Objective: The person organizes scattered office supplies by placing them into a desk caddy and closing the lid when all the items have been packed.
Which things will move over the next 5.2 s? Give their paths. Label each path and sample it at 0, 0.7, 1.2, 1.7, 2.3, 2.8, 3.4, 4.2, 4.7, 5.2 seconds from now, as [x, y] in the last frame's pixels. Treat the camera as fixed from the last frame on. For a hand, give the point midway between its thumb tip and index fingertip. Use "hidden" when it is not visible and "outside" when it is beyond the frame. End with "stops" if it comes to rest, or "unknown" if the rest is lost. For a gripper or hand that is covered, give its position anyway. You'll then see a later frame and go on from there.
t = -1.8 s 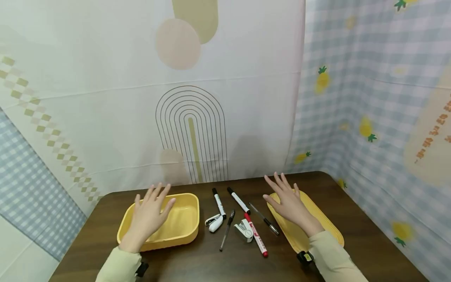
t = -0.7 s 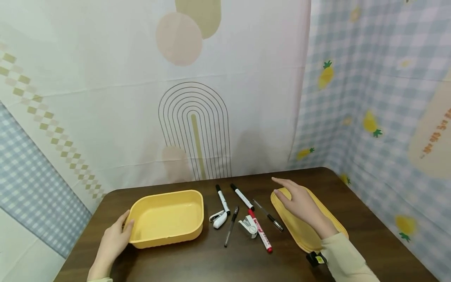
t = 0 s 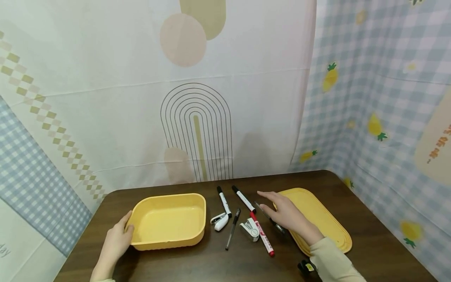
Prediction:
pale green mini stapler: [251, 230] [251, 230] [251, 230] [249, 229] [248, 227] [248, 227] [246, 226] [245, 212] [226, 194] [205, 182]
left hand: [133, 216] [133, 216] [133, 216] [133, 216] [133, 217] [134, 219] [138, 227] stops
right hand: [260, 199] [250, 211] [246, 216] [246, 222] [246, 226] [247, 228] [246, 226] [245, 208] [225, 190] [204, 178]

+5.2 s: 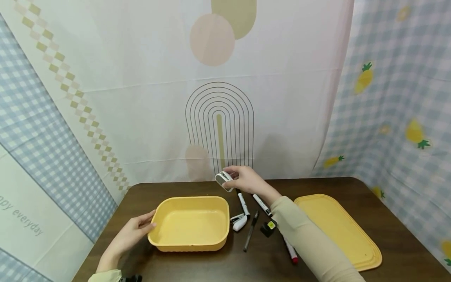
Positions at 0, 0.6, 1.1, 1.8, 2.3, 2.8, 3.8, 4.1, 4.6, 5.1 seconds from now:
yellow plastic caddy box: [190, 224] [193, 227] [193, 227] [192, 230] [192, 231] [194, 233] stops
pale green mini stapler: [225, 181] [207, 180] [188, 187] [174, 204] [175, 216] [174, 225] [174, 227] stops
right hand: [224, 177] [206, 177] [187, 184] [174, 203] [175, 216] [174, 225] [175, 227] [176, 227] [179, 213] [194, 191]

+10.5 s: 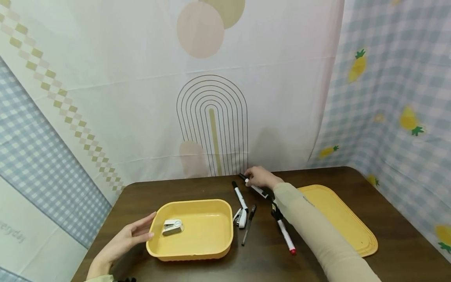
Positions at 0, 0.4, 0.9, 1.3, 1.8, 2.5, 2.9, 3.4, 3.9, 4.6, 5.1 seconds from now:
white marker with black cap: [254, 187] [249, 184] [236, 179] [227, 178] [215, 179] [204, 190] [201, 197] [202, 204] [201, 204] [200, 209] [201, 212]
left hand: [157, 223] [156, 223] [157, 223] [156, 223] [157, 223] [157, 224] [157, 224] [158, 226] [159, 231] [165, 231] [166, 230]
right hand: [247, 180] [242, 177] [229, 172] [220, 172] [209, 173] [197, 186] [193, 193] [194, 200] [193, 200] [192, 205] [193, 209]

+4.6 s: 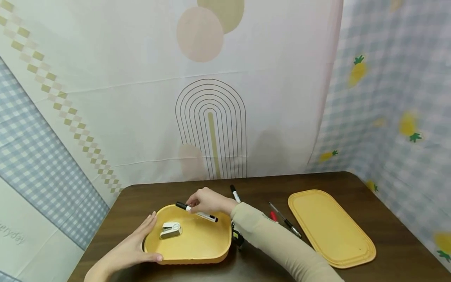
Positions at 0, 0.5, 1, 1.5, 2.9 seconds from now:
white marker with black cap: [197, 212] [199, 216] [201, 217] [202, 226] [202, 226]
right hand: [190, 209] [190, 212] [192, 215] [196, 214] [242, 190]

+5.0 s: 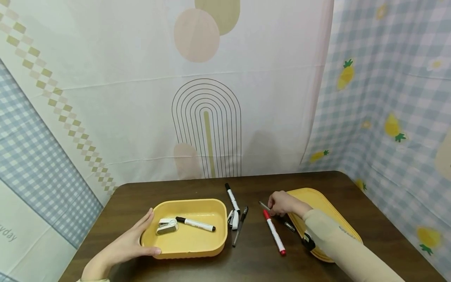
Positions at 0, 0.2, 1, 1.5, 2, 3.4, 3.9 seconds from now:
clear pen with black cap: [278, 217] [278, 216] [274, 204] [272, 191] [266, 185] [236, 172] [219, 174]
right hand: [272, 212] [271, 211] [267, 199] [265, 185] [260, 180] [230, 168] [213, 170]

